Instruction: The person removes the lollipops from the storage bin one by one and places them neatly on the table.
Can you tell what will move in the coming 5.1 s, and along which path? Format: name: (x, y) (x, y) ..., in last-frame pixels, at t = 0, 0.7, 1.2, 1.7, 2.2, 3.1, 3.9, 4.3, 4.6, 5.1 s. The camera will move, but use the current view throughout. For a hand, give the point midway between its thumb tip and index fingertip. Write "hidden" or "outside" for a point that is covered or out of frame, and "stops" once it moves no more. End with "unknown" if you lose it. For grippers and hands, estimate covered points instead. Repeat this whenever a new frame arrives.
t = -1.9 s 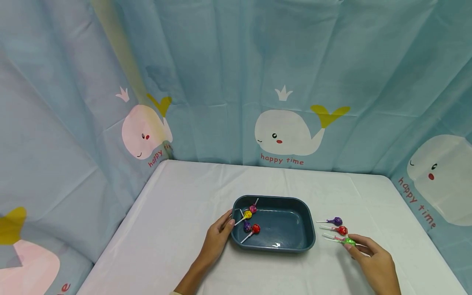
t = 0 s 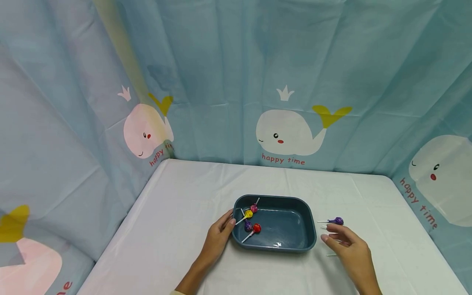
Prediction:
red lollipop: (255, 229) (255, 229) (255, 229) (255, 229) (256, 229) (268, 222) (308, 211) (329, 212) (346, 214) (362, 220)
right hand: (321, 230) (291, 226) (267, 224) (255, 225) (250, 229) (263, 222) (304, 210) (326, 211) (345, 214) (363, 220)

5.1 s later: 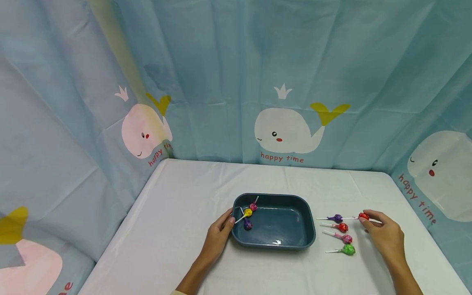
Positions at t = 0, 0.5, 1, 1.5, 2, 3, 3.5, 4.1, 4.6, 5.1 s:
right hand: (362, 217) (367, 220) (368, 220) (361, 214) (330, 207) (280, 210) (259, 215) (245, 221) (240, 227) (247, 226)

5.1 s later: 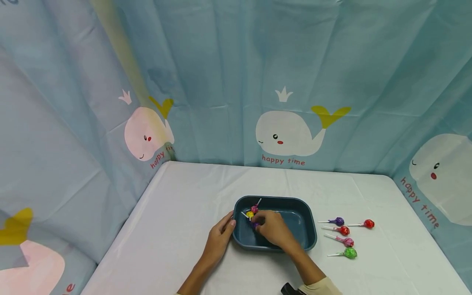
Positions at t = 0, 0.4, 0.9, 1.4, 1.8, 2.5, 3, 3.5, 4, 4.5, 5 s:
purple lollipop: (257, 226) (262, 222) (277, 218) (296, 215) (311, 216) (340, 222) (362, 228) (375, 236) (371, 238) stops
right hand: (248, 228) (256, 225) (272, 219) (293, 215) (309, 216) (341, 223) (363, 230) (376, 238) (374, 240) (366, 228) (329, 216)

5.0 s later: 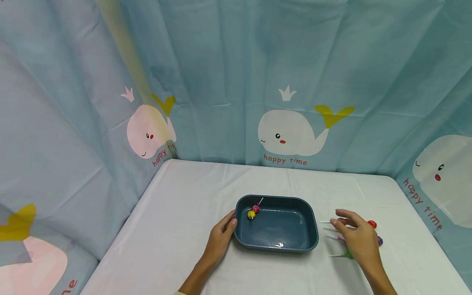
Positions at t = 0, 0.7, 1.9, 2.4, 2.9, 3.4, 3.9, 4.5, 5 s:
yellow lollipop: (251, 215) (251, 215) (251, 215) (251, 215) (249, 219) (247, 222) (251, 225) (265, 219) (284, 217)
right hand: (331, 216) (292, 213) (251, 217) (246, 220) (244, 223) (244, 224) (245, 226) (260, 222) (278, 218)

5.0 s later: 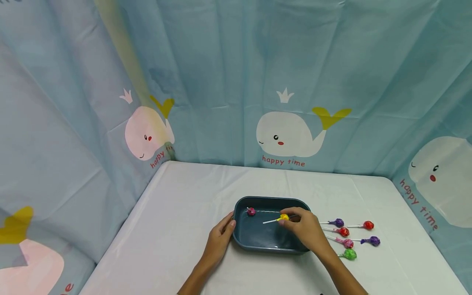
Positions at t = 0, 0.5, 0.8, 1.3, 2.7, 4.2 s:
yellow lollipop: (282, 218) (305, 219) (318, 221) (346, 229) (380, 251) (380, 253)
right hand: (277, 219) (300, 219) (313, 220) (343, 230) (381, 256) (319, 216)

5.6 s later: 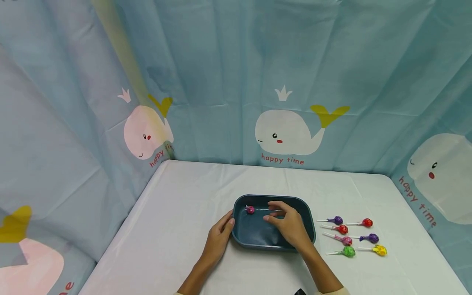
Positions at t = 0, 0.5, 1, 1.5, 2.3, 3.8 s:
pink lollipop: (251, 211) (251, 211) (251, 211) (251, 214) (259, 213) (325, 222)
right hand: (262, 212) (251, 212) (244, 213) (244, 216) (251, 213) (321, 220)

